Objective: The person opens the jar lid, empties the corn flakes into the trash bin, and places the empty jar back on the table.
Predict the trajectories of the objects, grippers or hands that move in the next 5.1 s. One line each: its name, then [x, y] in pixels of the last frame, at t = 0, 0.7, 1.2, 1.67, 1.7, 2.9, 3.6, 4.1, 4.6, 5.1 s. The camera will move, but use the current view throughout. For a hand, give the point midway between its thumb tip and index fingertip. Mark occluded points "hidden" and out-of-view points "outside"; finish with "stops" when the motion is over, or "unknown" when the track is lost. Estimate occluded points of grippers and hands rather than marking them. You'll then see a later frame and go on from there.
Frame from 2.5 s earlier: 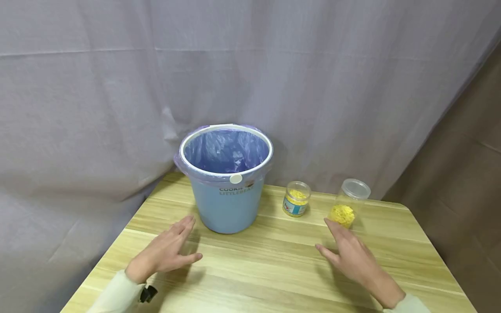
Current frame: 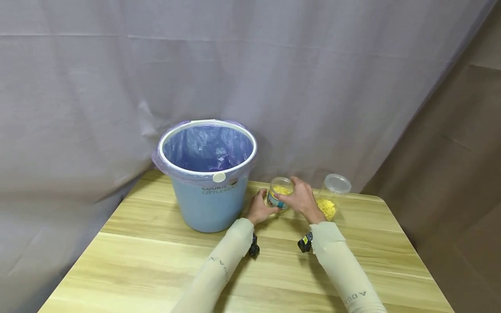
clear corn flake jar with blue label: [279, 196] [277, 200] [277, 204] [274, 215] [274, 215] [260, 237] [258, 239] [255, 242] [251, 241] [252, 238]
clear plastic jar lid: [282, 185] [280, 188] [281, 195] [281, 209] [281, 209] [270, 232] [268, 236] [264, 241] [259, 239] [260, 234]
left hand: [283, 199] [287, 198] [288, 203] [283, 214] [282, 215] [268, 237] [265, 239] [263, 242] [258, 242] [259, 240]
right hand: [291, 185] [289, 189] [290, 195] [289, 210] [288, 211] [276, 236] [272, 239] [270, 239] [269, 238] [266, 232]

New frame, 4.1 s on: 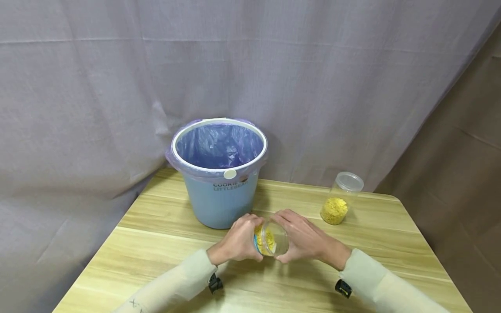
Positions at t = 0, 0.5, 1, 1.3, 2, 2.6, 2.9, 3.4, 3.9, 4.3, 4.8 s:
clear plastic jar lid: [274, 238] [270, 236] [270, 231] [271, 230] [273, 229] stops
right hand: [280, 237] [279, 235] [276, 230] [276, 230] [277, 224] [278, 226] stops

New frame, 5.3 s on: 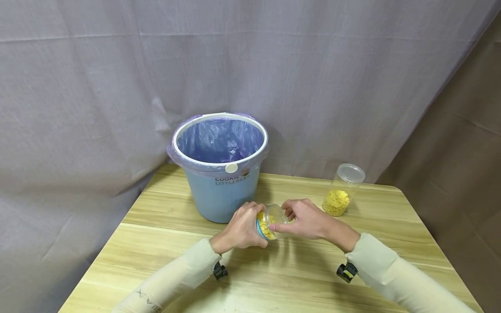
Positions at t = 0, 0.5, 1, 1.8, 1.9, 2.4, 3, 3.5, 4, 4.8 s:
clear plastic jar lid: [276, 219] [277, 220] [279, 220] [279, 218] [278, 219] [279, 219] [279, 220] [277, 219] [278, 218] [290, 211]
right hand: [284, 218] [284, 221] [286, 220] [283, 217] [283, 217] [283, 218] [283, 219] [283, 217] [282, 218] [295, 209]

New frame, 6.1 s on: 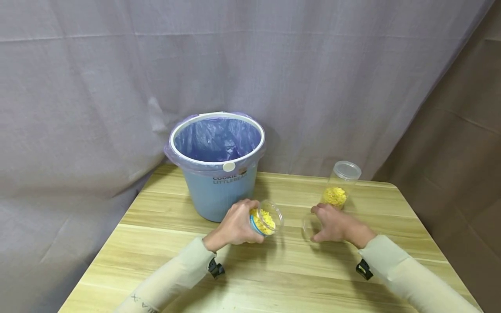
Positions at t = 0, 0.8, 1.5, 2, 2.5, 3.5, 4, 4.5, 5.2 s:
clear corn flake jar with blue label: [265, 220] [264, 219] [264, 217] [264, 216] [266, 219] [269, 223] [277, 221] [287, 214] [297, 189]
left hand: [269, 222] [268, 221] [270, 218] [273, 217] [278, 221] [277, 225] [264, 221] [232, 219] [174, 167]
right hand: [319, 226] [319, 238] [296, 220] [281, 218] [274, 218] [275, 223] [286, 219] [297, 212] [306, 189]

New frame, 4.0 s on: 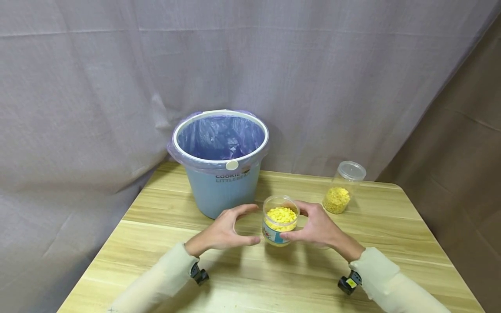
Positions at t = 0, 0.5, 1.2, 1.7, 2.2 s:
clear corn flake jar with blue label: [279, 221] [290, 214] [300, 189] [297, 160] [292, 133]
left hand: [267, 221] [235, 218] [177, 165] [184, 135] [197, 134]
right hand: [289, 220] [300, 212] [310, 189] [307, 162] [302, 135]

